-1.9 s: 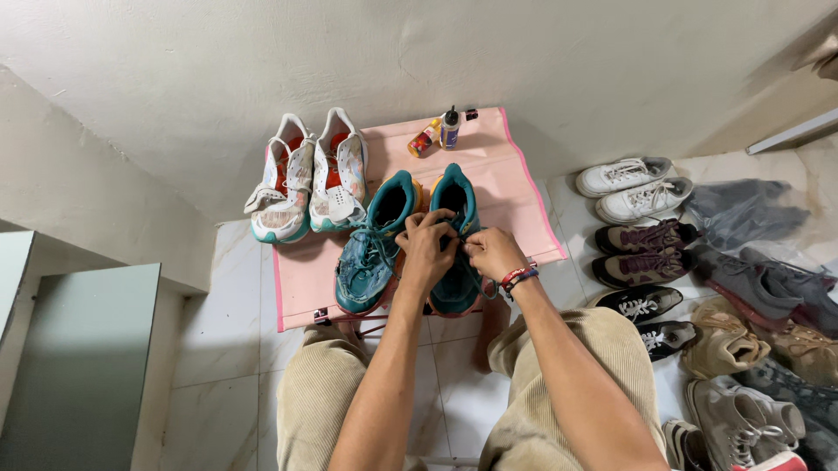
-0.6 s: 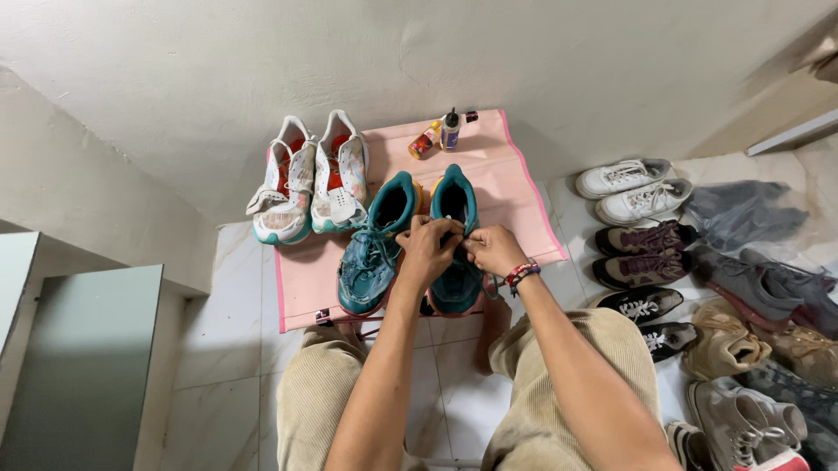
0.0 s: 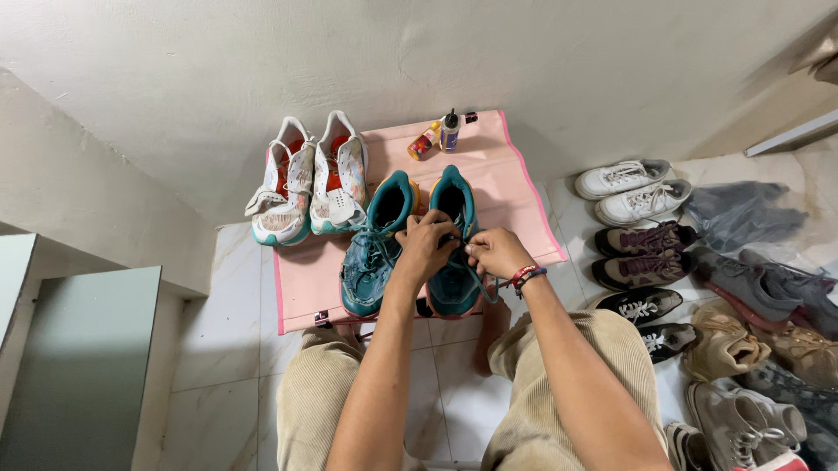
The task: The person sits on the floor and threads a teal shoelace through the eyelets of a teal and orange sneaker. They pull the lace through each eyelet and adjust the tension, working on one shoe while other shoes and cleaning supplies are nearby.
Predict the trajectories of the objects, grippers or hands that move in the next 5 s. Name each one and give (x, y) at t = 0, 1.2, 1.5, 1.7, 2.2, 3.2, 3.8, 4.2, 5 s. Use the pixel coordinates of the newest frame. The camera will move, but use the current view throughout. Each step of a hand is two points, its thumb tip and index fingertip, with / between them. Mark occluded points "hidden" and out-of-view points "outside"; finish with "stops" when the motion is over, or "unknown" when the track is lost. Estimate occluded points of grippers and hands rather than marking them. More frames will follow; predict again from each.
teal shoelace: (463, 246) (460, 233) (447, 230) (433, 229) (446, 237) stops
left hand: (458, 242)/(457, 238) (456, 234)/(454, 235) (412, 205)/(419, 204) (332, 179)/(326, 175) (440, 252)/(426, 237) (427, 233)/(429, 238) (423, 232)/(424, 234) (415, 225)/(414, 223) (422, 222)/(442, 207)
right hand: (471, 252)/(466, 258) (473, 232)/(459, 218) (478, 228)/(465, 221) (479, 229)/(466, 223) (475, 233)/(465, 220) (457, 229)/(457, 224) (458, 244)/(461, 241) (472, 237)/(474, 238) (469, 227)/(462, 213)

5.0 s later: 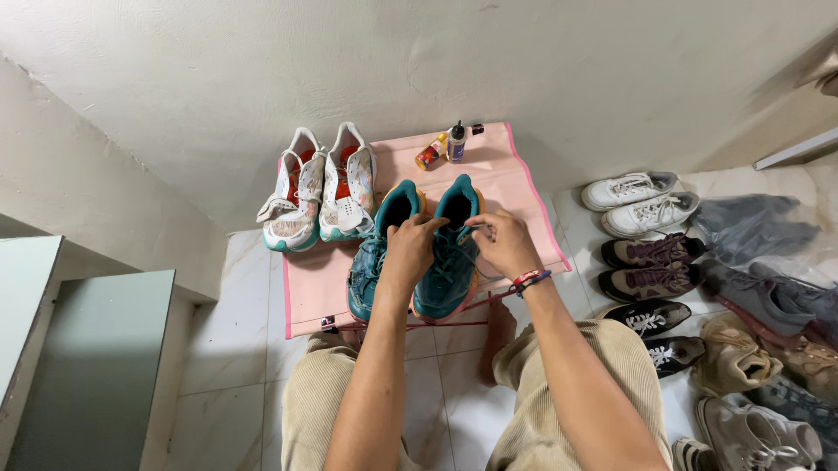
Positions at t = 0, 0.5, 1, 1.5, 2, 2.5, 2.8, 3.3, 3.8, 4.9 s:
left hand: (428, 230)/(448, 216) (430, 228)/(442, 226) (435, 233)/(440, 231) (417, 241)/(426, 238) (410, 240)/(417, 233) (411, 243)/(420, 234) (402, 253)/(408, 242) (379, 249)/(374, 220) (434, 247)/(430, 247) (357, 207)/(376, 206)
right hand: (474, 236)/(467, 222) (475, 234)/(466, 224) (482, 225)/(474, 230) (475, 243)/(474, 241) (477, 245)/(484, 252) (509, 203)/(509, 222) (530, 193)/(523, 205) (506, 221)/(509, 216) (464, 254)/(465, 248) (515, 261)/(514, 263)

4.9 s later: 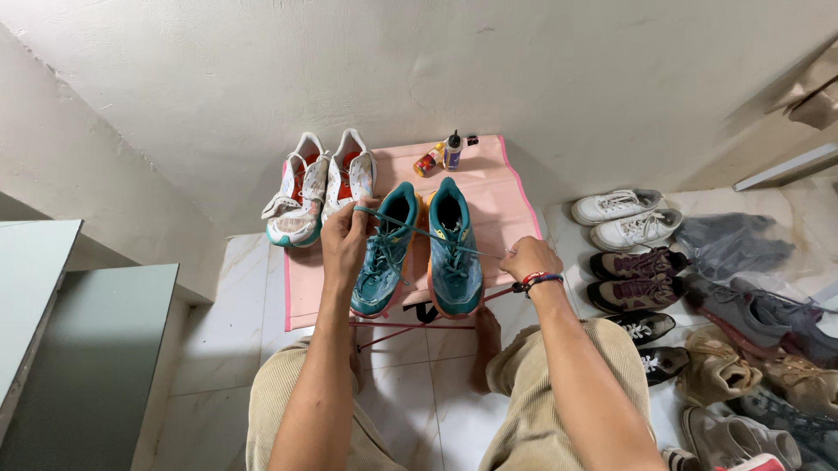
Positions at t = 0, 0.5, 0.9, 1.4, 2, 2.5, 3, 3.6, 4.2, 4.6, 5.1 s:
left hand: (362, 203)/(379, 203) (422, 251)/(429, 226) (435, 246)/(431, 245) (438, 254)/(440, 241) (445, 252)/(444, 257) (447, 262)/(447, 263) (449, 264)/(445, 266) (442, 260)/(445, 259) (443, 265)/(443, 268) (445, 259)/(444, 263) (442, 258)/(442, 260)
right hand: (506, 264)/(505, 266) (488, 218)/(491, 214) (491, 214)/(495, 212) (482, 237)/(486, 228) (469, 262)/(463, 257) (463, 263)/(467, 257) (462, 266)/(463, 260) (462, 266)/(469, 261) (461, 266)/(461, 256) (464, 264)/(461, 259) (472, 256)/(471, 254)

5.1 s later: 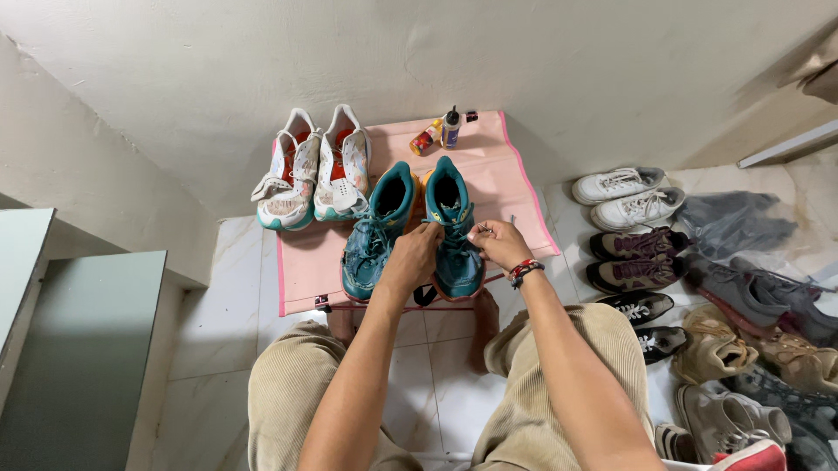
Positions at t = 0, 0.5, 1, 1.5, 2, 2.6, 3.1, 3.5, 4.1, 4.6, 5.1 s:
left hand: (439, 239)/(439, 241) (438, 237)/(442, 230) (439, 232)/(444, 234) (432, 227)/(434, 224) (440, 233)/(439, 220) (437, 220)/(436, 216) (417, 221)/(417, 218) (433, 229)/(447, 207) (443, 228)/(445, 213) (439, 225)/(437, 224) (428, 225)/(430, 219)
right hand: (470, 237)/(470, 234) (463, 223)/(467, 228) (460, 242)/(453, 237) (467, 228)/(465, 224) (469, 224)/(467, 219) (465, 235)/(459, 226) (478, 222)/(477, 217) (470, 219)/(459, 206) (472, 215)/(467, 212) (470, 217)/(465, 211) (484, 216)/(486, 223)

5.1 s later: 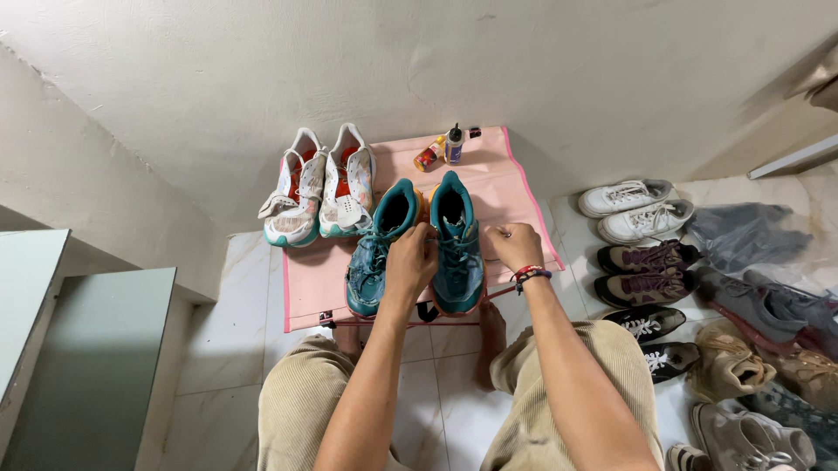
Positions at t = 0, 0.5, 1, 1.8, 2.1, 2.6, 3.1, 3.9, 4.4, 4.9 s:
teal shoelace: (456, 245) (460, 238) (475, 232) (471, 230) (463, 225) (462, 217) (461, 233) stops
left hand: (432, 240)/(433, 234) (432, 244)/(433, 236) (463, 226)/(459, 208) (474, 225)/(469, 224) (464, 225)/(464, 235) (429, 229)/(429, 205) (458, 236)/(457, 234) (460, 229)/(460, 227) (446, 230)/(450, 224) (444, 223)/(445, 222)
right hand: (488, 231)/(490, 237) (495, 202)/(490, 207) (497, 195)/(489, 196) (481, 201)/(472, 204) (491, 198)/(483, 201) (508, 194)/(500, 195) (467, 230)/(471, 236) (464, 227)/(465, 227) (495, 223)/(481, 217) (482, 228)/(481, 226)

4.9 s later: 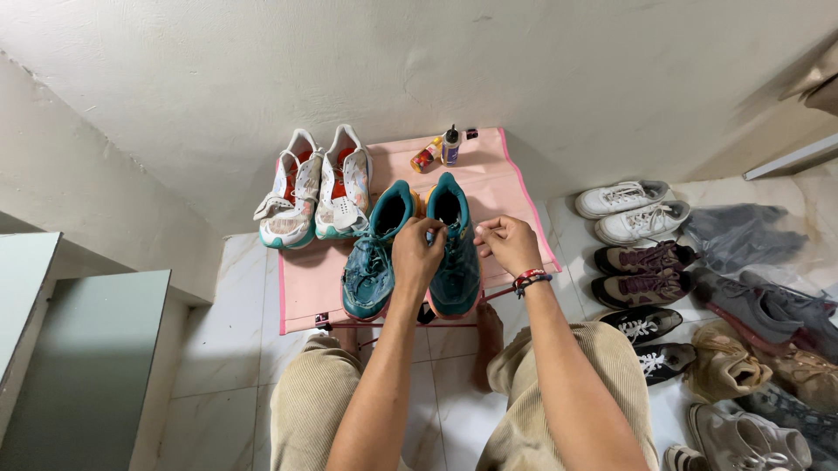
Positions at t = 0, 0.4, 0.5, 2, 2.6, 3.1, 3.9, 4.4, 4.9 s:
left hand: (441, 225)/(442, 224) (453, 237)/(452, 238) (453, 236)/(451, 237) (445, 228)/(444, 232) (458, 228)/(459, 228) (457, 237)/(454, 232) stops
right hand: (479, 230)/(478, 228) (478, 241)/(475, 238) (478, 241)/(474, 238) (472, 241)/(469, 237) (465, 233)/(460, 233) (477, 235)/(471, 236) (468, 244)/(464, 238) stops

